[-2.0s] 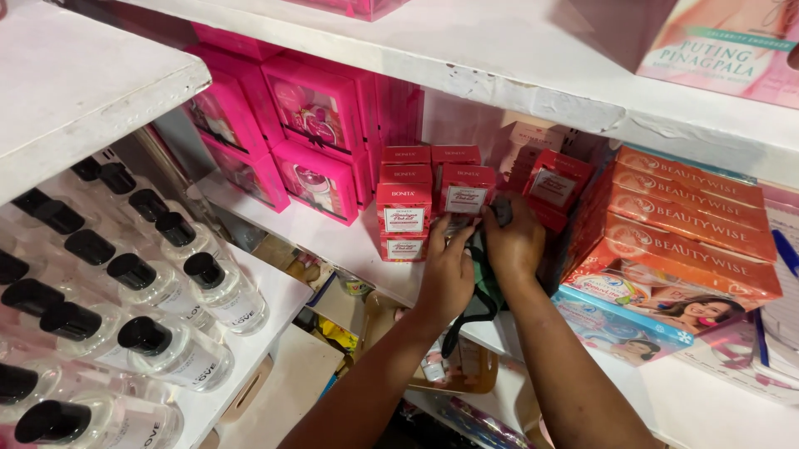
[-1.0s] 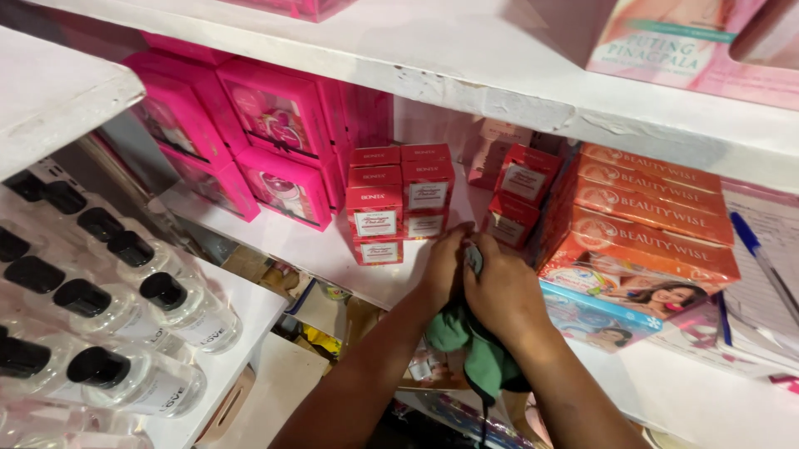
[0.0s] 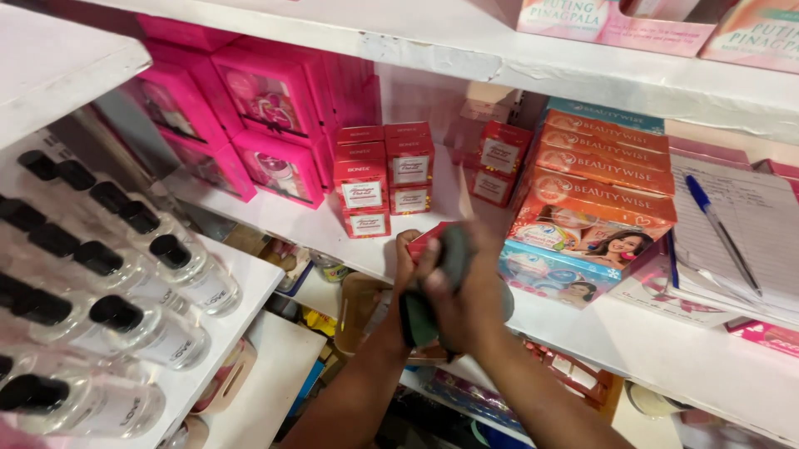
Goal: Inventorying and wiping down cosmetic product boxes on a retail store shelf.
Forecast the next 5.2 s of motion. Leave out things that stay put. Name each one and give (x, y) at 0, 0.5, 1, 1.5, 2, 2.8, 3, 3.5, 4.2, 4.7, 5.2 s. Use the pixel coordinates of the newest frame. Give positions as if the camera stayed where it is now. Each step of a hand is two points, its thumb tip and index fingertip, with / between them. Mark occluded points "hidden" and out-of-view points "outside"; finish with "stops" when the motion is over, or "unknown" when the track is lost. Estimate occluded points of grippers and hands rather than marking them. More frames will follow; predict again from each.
green and grey cleaning cloth: (439, 284) (459, 298) (452, 328) (455, 333) (415, 265) (469, 316) (470, 318) (449, 300) (444, 295) (444, 289) (508, 281)
small red Bonita box: (426, 244) (406, 250) (420, 281) (406, 278) (396, 257) (430, 247) (431, 238) (420, 216) stops
left hand: (432, 245)/(426, 238) (382, 253)/(417, 240) (383, 248)/(417, 241) (366, 246)/(399, 233) (368, 244)/(408, 231) (429, 259)/(416, 229) (425, 258)/(406, 217) (436, 288)/(403, 226) (413, 256)/(402, 226) (433, 243)/(434, 225) (507, 174)/(481, 134)
right hand: (446, 264)/(482, 222) (396, 294)/(412, 243) (457, 239)/(435, 221) (435, 289)/(422, 234) (377, 297)/(413, 232) (441, 266)/(470, 215) (433, 271)/(466, 215) (417, 250)/(457, 200) (407, 249)/(446, 197) (435, 240)/(445, 215) (508, 244)/(517, 216)

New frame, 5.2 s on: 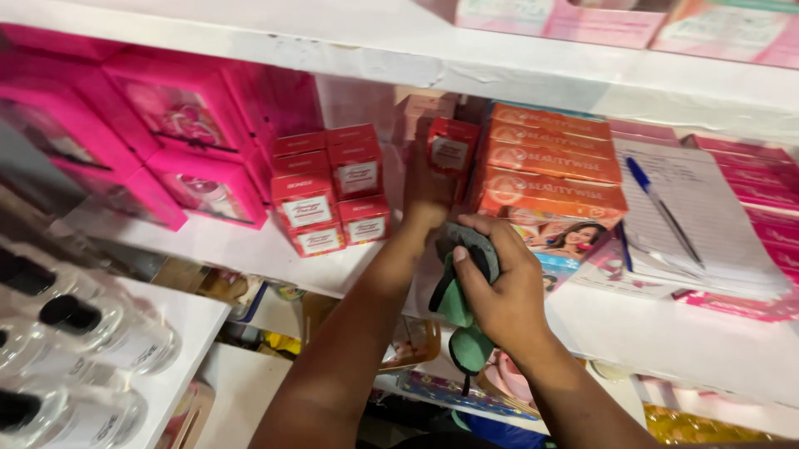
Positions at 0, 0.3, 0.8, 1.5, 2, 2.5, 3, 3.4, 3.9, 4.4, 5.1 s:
green and grey cleaning cloth: (464, 289) (491, 301) (486, 309) (418, 309) (386, 328) (428, 358) (412, 304) (378, 340) (435, 336) (405, 288) (388, 262)
small red Bonita box: (449, 147) (474, 146) (468, 163) (384, 309) (360, 290) (393, 334) (367, 301) (358, 287) (364, 279) (363, 209) (356, 183)
left hand: (453, 171)/(423, 132) (480, 160)/(440, 110) (452, 177)/(434, 141) (359, 269)/(371, 243) (346, 274)/(371, 258) (372, 279)/(374, 271) (356, 268)/(358, 255) (339, 268)/(362, 268) (343, 252)/(333, 256) (362, 230)/(331, 195) (315, 206)/(264, 186)
right hand: (460, 251)/(467, 220) (484, 267)/(489, 233) (485, 274)/(488, 242) (408, 242)/(420, 237) (376, 278)/(387, 263) (447, 272)/(397, 234) (392, 265)/(414, 238) (360, 297)/(360, 266) (394, 279)/(394, 245) (380, 224)/(401, 197) (371, 201)/(386, 180)

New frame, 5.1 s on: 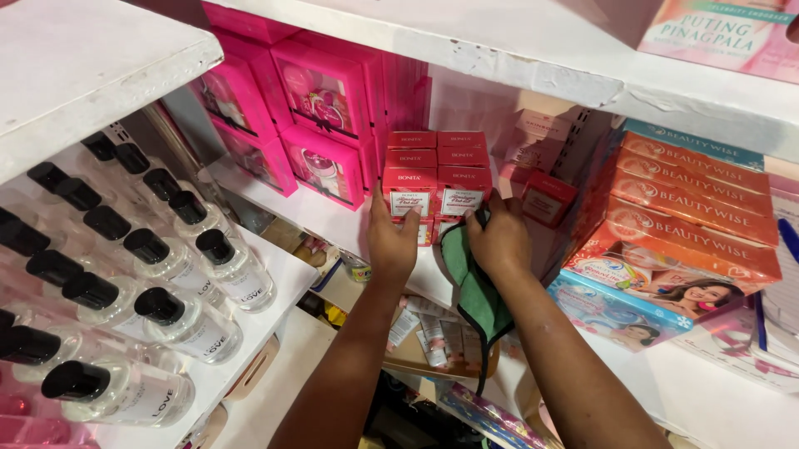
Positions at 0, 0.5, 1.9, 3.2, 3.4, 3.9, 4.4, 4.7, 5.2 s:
green and grey cleaning cloth: (473, 277) (477, 283) (613, 377) (494, 375) (494, 353) (518, 375) (492, 357) (507, 342) (515, 333)
small red Bonita box: (546, 200) (546, 200) (552, 208) (440, 304) (445, 330) (463, 345) (442, 311) (454, 311) (480, 222)
left hand: (416, 208)/(375, 181) (413, 209)/(376, 185) (540, 219)/(525, 202) (408, 304)/(449, 290) (457, 319)/(459, 296) (428, 300)/(456, 305) (412, 294)/(449, 293) (456, 292)/(441, 284) (477, 241)/(461, 192)
right hand: (469, 214)/(488, 196) (476, 216)/(500, 188) (624, 313)/(644, 293) (445, 324)/(459, 301) (494, 281)/(509, 260) (489, 305)/(493, 260) (449, 332)/(458, 321) (503, 273)/(510, 258) (507, 274)/(520, 240)

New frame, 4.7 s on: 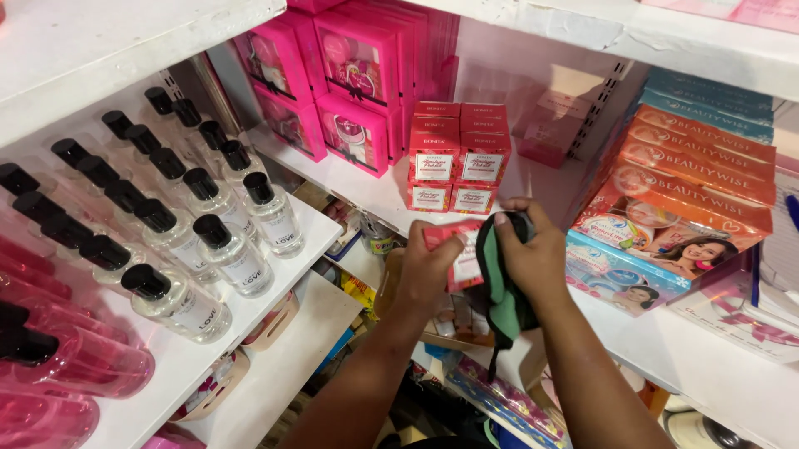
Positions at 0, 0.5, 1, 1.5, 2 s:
green and grey cleaning cloth: (502, 281) (509, 272) (510, 249) (500, 239) (497, 224)
small red Bonita box: (457, 253) (484, 170) (462, 108) (460, 106) (463, 97)
left hand: (459, 234)/(447, 230) (480, 186)/(469, 143) (459, 112)/(442, 73) (454, 111)/(435, 65) (461, 117)/(433, 78)
right hand: (502, 218)/(509, 208) (506, 219)/(520, 192) (511, 199)/(534, 170) (460, 247)/(487, 196) (477, 218)/(490, 182)

